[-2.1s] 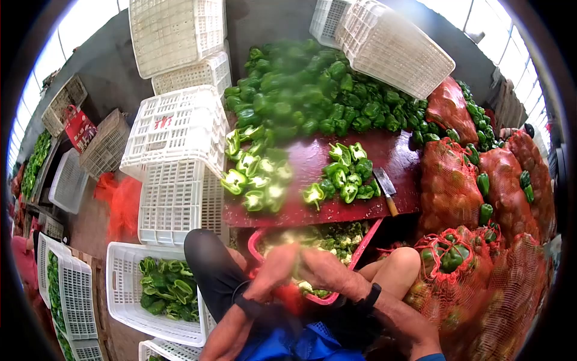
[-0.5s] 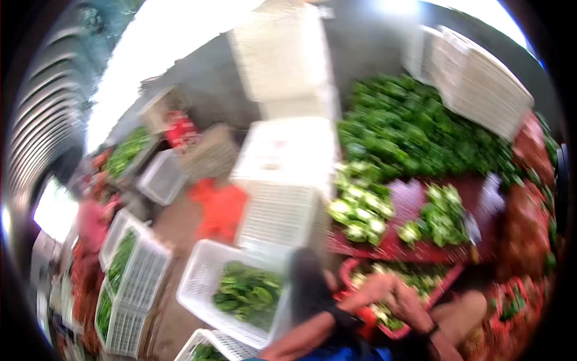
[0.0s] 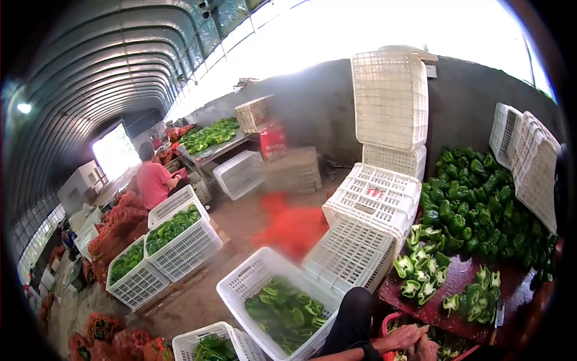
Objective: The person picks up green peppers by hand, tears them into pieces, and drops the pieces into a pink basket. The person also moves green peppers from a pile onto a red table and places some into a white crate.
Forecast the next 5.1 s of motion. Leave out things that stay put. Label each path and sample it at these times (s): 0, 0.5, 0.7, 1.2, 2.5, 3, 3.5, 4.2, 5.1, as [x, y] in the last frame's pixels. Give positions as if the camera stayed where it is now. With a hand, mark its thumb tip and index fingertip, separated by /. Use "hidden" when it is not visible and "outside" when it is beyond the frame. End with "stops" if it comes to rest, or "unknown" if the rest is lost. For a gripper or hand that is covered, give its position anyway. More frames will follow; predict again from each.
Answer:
green pepper half: hidden hidden [422, 332] [429, 332] [427, 316] [385, 278] hidden hidden hidden
green pepper half with stem: [451, 303] [451, 303] [451, 303] [451, 303] [451, 303] [451, 303] [450, 303] [431, 318] [421, 328]
left hand: [420, 334]/[426, 327] [420, 334]/[423, 330] [415, 335]/[424, 331] [430, 326]/[433, 327] [410, 319]/[409, 319] [408, 315]/[410, 318] [412, 317]/[410, 318] [418, 320]/[417, 321] [419, 323]/[419, 322]
right hand: [409, 342]/[417, 336] [422, 334]/[420, 332] [416, 340]/[422, 330] [454, 323]/[440, 324] [422, 323]/[434, 314] [380, 287]/[380, 280] [461, 300]/[461, 301] [440, 313]/[439, 313] [417, 332]/[421, 329]

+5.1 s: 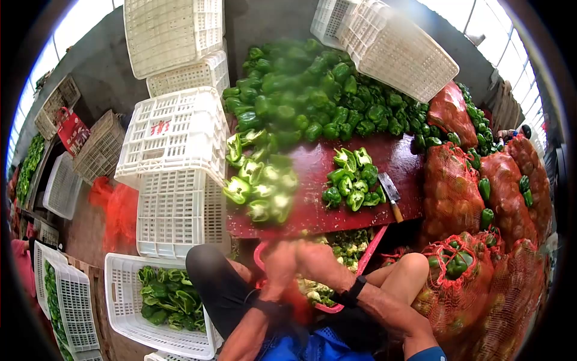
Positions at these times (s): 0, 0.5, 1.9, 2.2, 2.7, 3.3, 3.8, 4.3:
green pepper half with stem: [302, 247] [299, 258] [301, 258] [303, 254] [292, 251] [316, 214] [201, 276] hidden
left hand: [294, 248]/[294, 246] [297, 250]/[297, 248] [297, 255]/[299, 251] [295, 249]/[295, 248] [290, 250]/[294, 241] [290, 250]/[292, 250] [297, 260]/[297, 258] [153, 292]/[153, 285]
right hand: [300, 258]/[302, 252] [300, 257]/[303, 251] [299, 263]/[304, 261] [313, 245]/[318, 245] [291, 261]/[301, 242] [308, 221]/[315, 209] [185, 273]/[188, 272] [133, 272]/[130, 258]

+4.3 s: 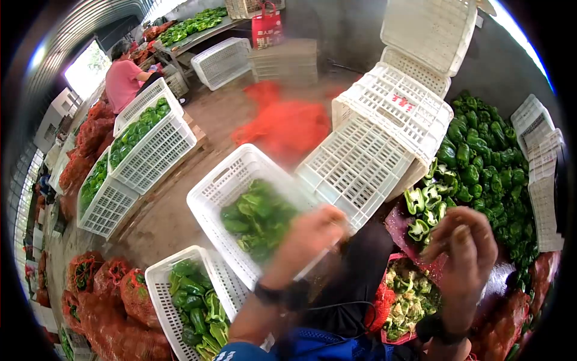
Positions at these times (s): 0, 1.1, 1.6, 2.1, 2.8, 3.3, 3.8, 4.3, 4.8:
green pepper half: hidden hidden [465, 277] [462, 276] [440, 290] [449, 287] [444, 288] [443, 274] [420, 234]

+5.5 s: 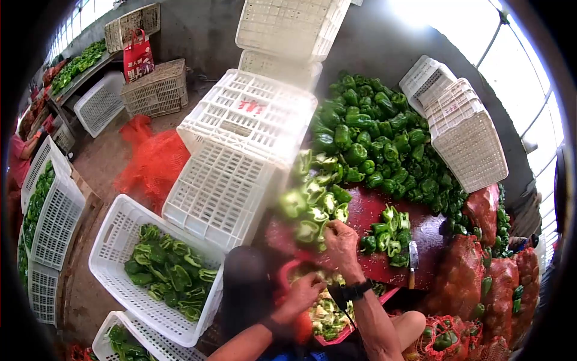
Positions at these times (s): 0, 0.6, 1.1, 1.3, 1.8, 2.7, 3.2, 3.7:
green pepper half: hidden [323, 235] [310, 277] [312, 289] [310, 298] [322, 285] [340, 285] [359, 289]
left hand: [325, 284]/[323, 282] [317, 276]/[316, 276] [302, 257]/[309, 263] [310, 272]/[314, 273] [319, 282]/[321, 277] [317, 266]/[330, 266] [332, 277]/[334, 273] [238, 244]/[240, 243]
right hand: [323, 230]/[321, 227] [328, 238]/[331, 235] [320, 278]/[319, 273] [320, 292]/[327, 288] [320, 293]/[324, 286] [373, 277]/[367, 281] [349, 287]/[341, 276] [362, 290]/[356, 279]

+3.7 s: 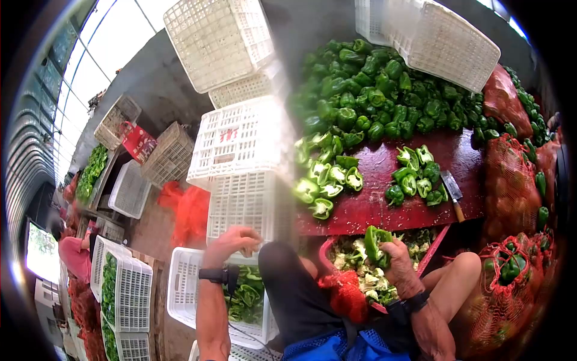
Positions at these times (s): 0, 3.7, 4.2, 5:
green pepper half: [378, 245] hidden hidden [353, 241]

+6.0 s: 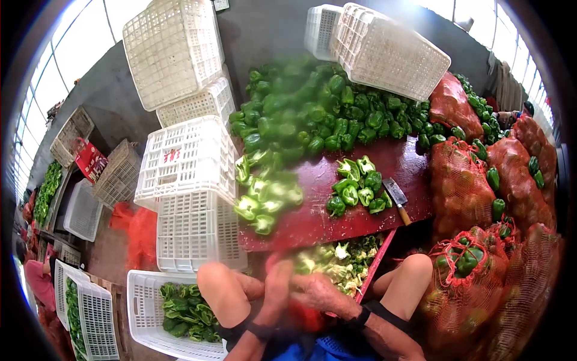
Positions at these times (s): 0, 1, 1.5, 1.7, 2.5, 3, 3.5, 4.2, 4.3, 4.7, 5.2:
green pepper half: [296, 283] [157, 298] hidden hidden hidden hidden hidden hidden hidden hidden hidden
dark green pepper half: [373, 180] [373, 180] [373, 180] [373, 180] [370, 171] [307, 202] [308, 208] [310, 194] [310, 196] [315, 201] [303, 196]
left hand: [286, 265]/[290, 262] [173, 307]/[168, 300] [182, 317]/[176, 312] [168, 293]/[163, 284] [297, 193]/[300, 193] [280, 180]/[304, 186] [305, 181]/[313, 186] [322, 195]/[316, 177] [322, 197]/[316, 177] [321, 205]/[318, 183] [310, 196]/[314, 185]
right hand: [293, 291]/[298, 288] [316, 259]/[317, 260] [346, 224]/[346, 223] [363, 205]/[362, 204] [366, 168]/[373, 167] [315, 205]/[307, 188] [316, 187]/[317, 190] [309, 204]/[307, 194] [311, 203]/[308, 189] [311, 212]/[306, 196] [311, 204]/[308, 193]

